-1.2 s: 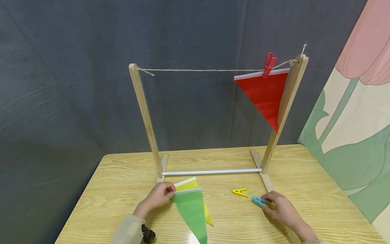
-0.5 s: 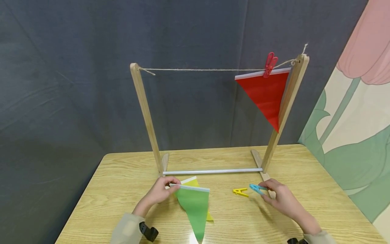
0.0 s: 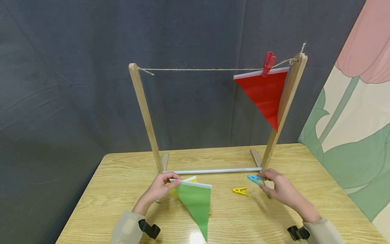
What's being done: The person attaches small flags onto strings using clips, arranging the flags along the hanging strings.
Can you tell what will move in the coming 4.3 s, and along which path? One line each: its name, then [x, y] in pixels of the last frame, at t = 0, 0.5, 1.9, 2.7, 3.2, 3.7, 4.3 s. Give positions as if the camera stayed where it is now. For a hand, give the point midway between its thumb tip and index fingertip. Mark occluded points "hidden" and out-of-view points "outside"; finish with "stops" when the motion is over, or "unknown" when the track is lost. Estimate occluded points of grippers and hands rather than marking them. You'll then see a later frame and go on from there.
green triangular flag: [197, 201] [199, 194] [205, 165] [209, 150] [210, 142] [212, 133] [214, 123]
blue clothespin: [255, 180] [255, 174] [256, 153] [256, 140] [256, 131] [256, 124] [254, 113]
left hand: [185, 182] [183, 177] [190, 149] [193, 133] [194, 125] [195, 115] [198, 104]
right hand: [262, 183] [262, 177] [261, 156] [263, 143] [263, 134] [266, 127] [263, 115]

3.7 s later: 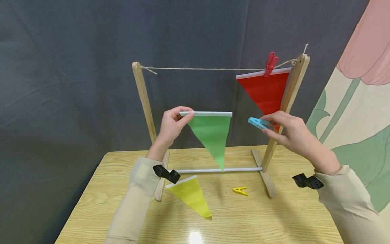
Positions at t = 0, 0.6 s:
green triangular flag: [213, 132] [216, 123]
blue clothespin: [258, 123] [257, 113]
left hand: [197, 114] [200, 103]
right hand: [268, 127] [265, 115]

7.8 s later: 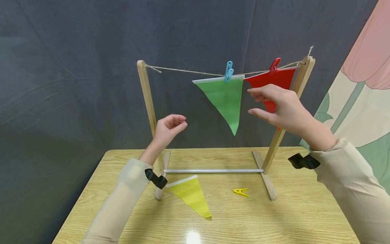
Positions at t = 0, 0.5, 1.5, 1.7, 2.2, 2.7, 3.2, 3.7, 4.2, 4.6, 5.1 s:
yellow clothespin: [241, 192] [241, 192] [241, 192] [241, 192] [241, 192] [241, 192] [241, 192] [241, 192] [241, 190] [241, 190] [242, 181]
left hand: [190, 122] [188, 134] [180, 163] [180, 165] [180, 172] [180, 177] [178, 181] [177, 183] [178, 184] [179, 184] [182, 180]
right hand: [252, 103] [253, 120] [245, 161] [245, 167] [241, 179] [244, 187] [246, 189] [248, 192] [249, 192] [249, 191] [250, 183]

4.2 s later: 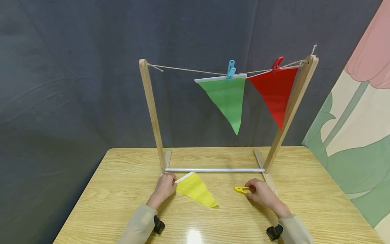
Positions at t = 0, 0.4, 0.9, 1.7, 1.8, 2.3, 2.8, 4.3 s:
yellow triangular flag: [195, 188] [196, 188] [196, 189] [196, 171] [196, 169] [194, 163] [192, 156] [184, 128]
yellow clothespin: [243, 190] [242, 189] [243, 180] [241, 171] [240, 169] [241, 165] [236, 159] [226, 138]
left hand: [180, 183] [180, 183] [183, 179] [181, 166] [181, 165] [178, 158] [176, 149] [168, 115]
right hand: [250, 192] [250, 190] [251, 182] [249, 173] [249, 172] [250, 168] [247, 161] [238, 140]

